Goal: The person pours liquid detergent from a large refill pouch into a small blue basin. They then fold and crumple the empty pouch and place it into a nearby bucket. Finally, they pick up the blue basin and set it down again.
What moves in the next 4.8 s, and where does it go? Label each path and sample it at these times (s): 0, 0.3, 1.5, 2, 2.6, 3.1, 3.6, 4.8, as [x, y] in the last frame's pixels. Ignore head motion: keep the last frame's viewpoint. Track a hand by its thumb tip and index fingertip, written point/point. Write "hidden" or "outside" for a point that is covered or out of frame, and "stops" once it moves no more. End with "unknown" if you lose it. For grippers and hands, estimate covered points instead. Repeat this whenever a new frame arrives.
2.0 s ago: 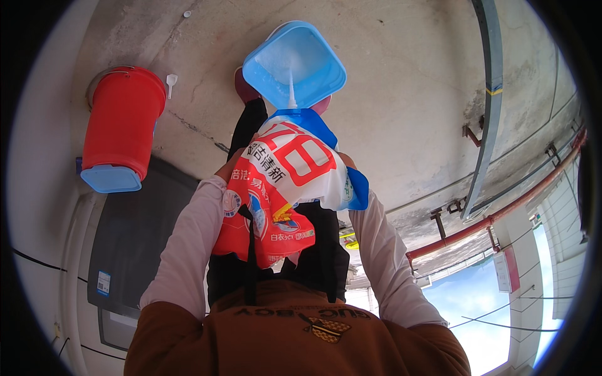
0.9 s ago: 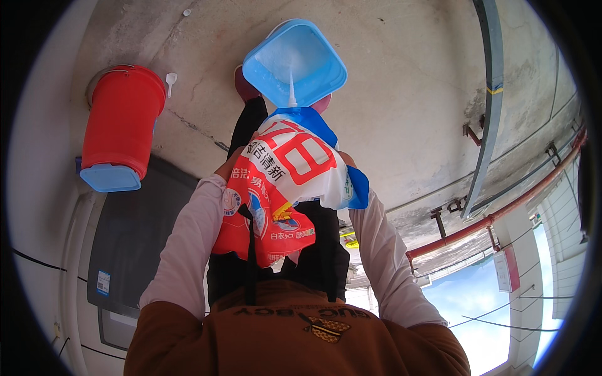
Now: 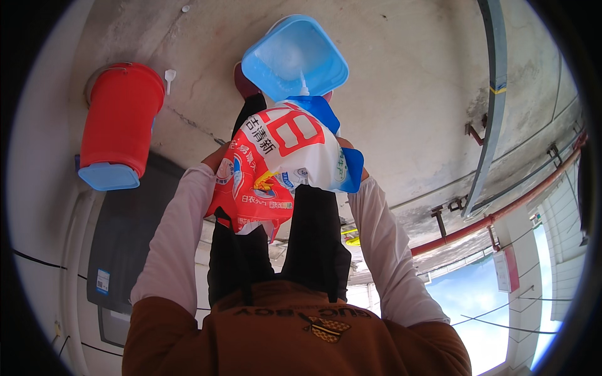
red, white and blue detergent pouch: [282, 158] [283, 146] [319, 185] [343, 310] [387, 295] [361, 302] [351, 303] [271, 309]
right hand: [331, 135]/[316, 139] [329, 129]/[321, 135] [377, 245]/[375, 247] outside [365, 356]/[366, 349] [346, 331]/[338, 323] [344, 323]/[340, 317] [270, 314]/[271, 312]

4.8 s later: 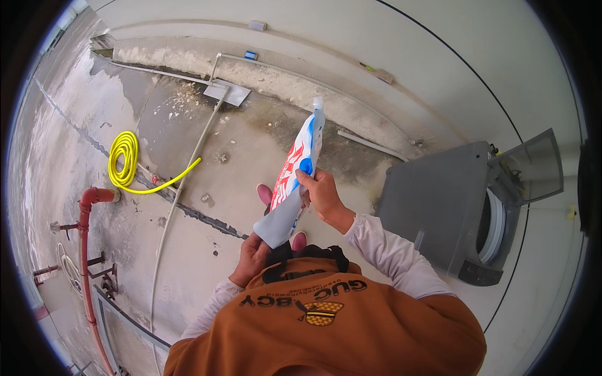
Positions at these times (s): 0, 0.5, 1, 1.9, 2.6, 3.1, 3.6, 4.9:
red, white and blue detergent pouch: [293, 179] [290, 106] [282, 108] [295, 101] stops
small knife with green handle: [368, 68] [368, 68] [368, 68] [366, 72] [359, 71] [303, 84] [299, 84] [298, 87]
left hand: [271, 241]/[273, 231] [312, 163]/[325, 158] [295, 117]/[295, 117] [290, 91]/[288, 91] [290, 88]/[286, 89] [293, 88]/[290, 89] stops
right hand: [297, 173]/[295, 182] [294, 117]/[295, 121] [313, 82]/[314, 81] [372, 77]/[370, 74] [361, 77]/[359, 75] [301, 92]/[301, 93] [298, 92]/[300, 94] [296, 94]/[296, 96]

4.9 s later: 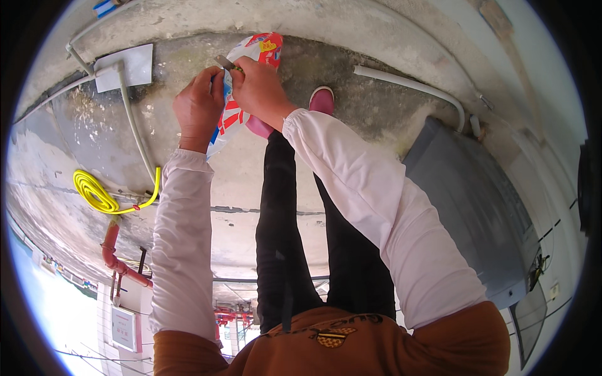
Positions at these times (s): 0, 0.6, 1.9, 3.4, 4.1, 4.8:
red, white and blue detergent pouch: [241, 89] [247, 81] [243, 80] [254, 121] [204, 342] [286, 364]
small knife with green handle: [229, 65] [228, 74] outside outside outside hidden
left hand: [220, 74]/[216, 72] [221, 82]/[220, 80] [217, 97]/[213, 95] [198, 143]/[200, 143] [164, 322]/[164, 314] [285, 347]/[283, 343]
right hand: [234, 74]/[238, 75] [236, 83]/[238, 82] outside [290, 138]/[286, 139] outside outside

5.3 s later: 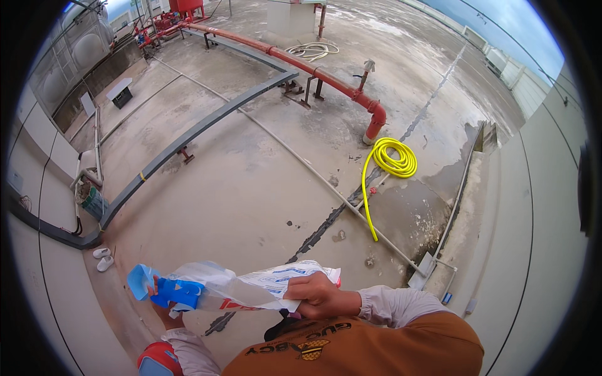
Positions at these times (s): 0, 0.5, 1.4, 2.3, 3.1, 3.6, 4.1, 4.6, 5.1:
red, white and blue detergent pouch: [246, 286] [189, 274] [106, 292] [129, 295] [156, 288] [149, 290] stops
left hand: [153, 289]/[160, 276] [156, 320]/[163, 306] [146, 300]/[152, 292] [162, 315]/[167, 309] [173, 305]/[179, 301] [141, 283]/[150, 288] [134, 278]/[139, 286] [133, 287]/[140, 284] [135, 283]/[142, 284]
right hand: [301, 300]/[295, 301] [211, 251]/[200, 255] [69, 233]/[67, 234] [91, 256]/[93, 257] [140, 273]/[141, 273] [151, 281]/[155, 280] [152, 281]/[156, 279] [154, 278]/[158, 278] [162, 274]/[165, 282]

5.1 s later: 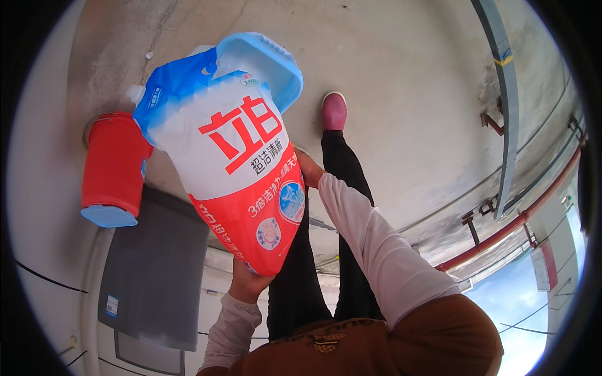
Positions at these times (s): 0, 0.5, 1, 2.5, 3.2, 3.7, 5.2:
red, white and blue detergent pouch: [237, 160] [236, 165] [236, 161] [235, 157] [235, 156] [244, 151] [262, 135]
left hand: [260, 243]/[262, 229] [228, 238]/[246, 228] [204, 246]/[221, 233] [166, 252]/[179, 239] [161, 256]/[179, 247] [160, 252]/[179, 239] [251, 260]/[261, 246]
right hand: [292, 142]/[277, 155] [296, 165]/[282, 172] [298, 172]/[284, 179] [303, 191]/[297, 189] [309, 178]/[301, 168] [323, 173]/[316, 161] [353, 142]/[341, 139]

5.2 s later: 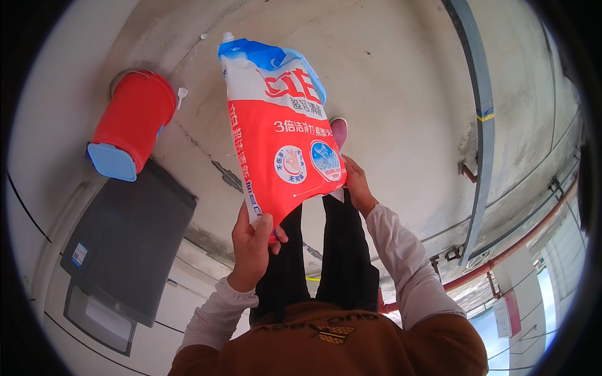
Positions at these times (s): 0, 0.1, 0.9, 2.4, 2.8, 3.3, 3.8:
red, white and blue detergent pouch: [282, 132] [281, 132] [309, 135] [305, 146] [293, 146] [276, 137] [273, 143]
left hand: [259, 212]/[267, 207] [272, 211]/[276, 201] [322, 249]/[289, 201] [304, 270]/[281, 214] [277, 268]/[268, 230] [227, 220]/[210, 178] [182, 179]/[183, 164]
right hand: [343, 156]/[334, 154] [346, 154]/[338, 152] [380, 154]/[366, 151] [375, 168]/[361, 162] [358, 170]/[348, 167] [356, 161]/[353, 147] [360, 152]/[363, 140]

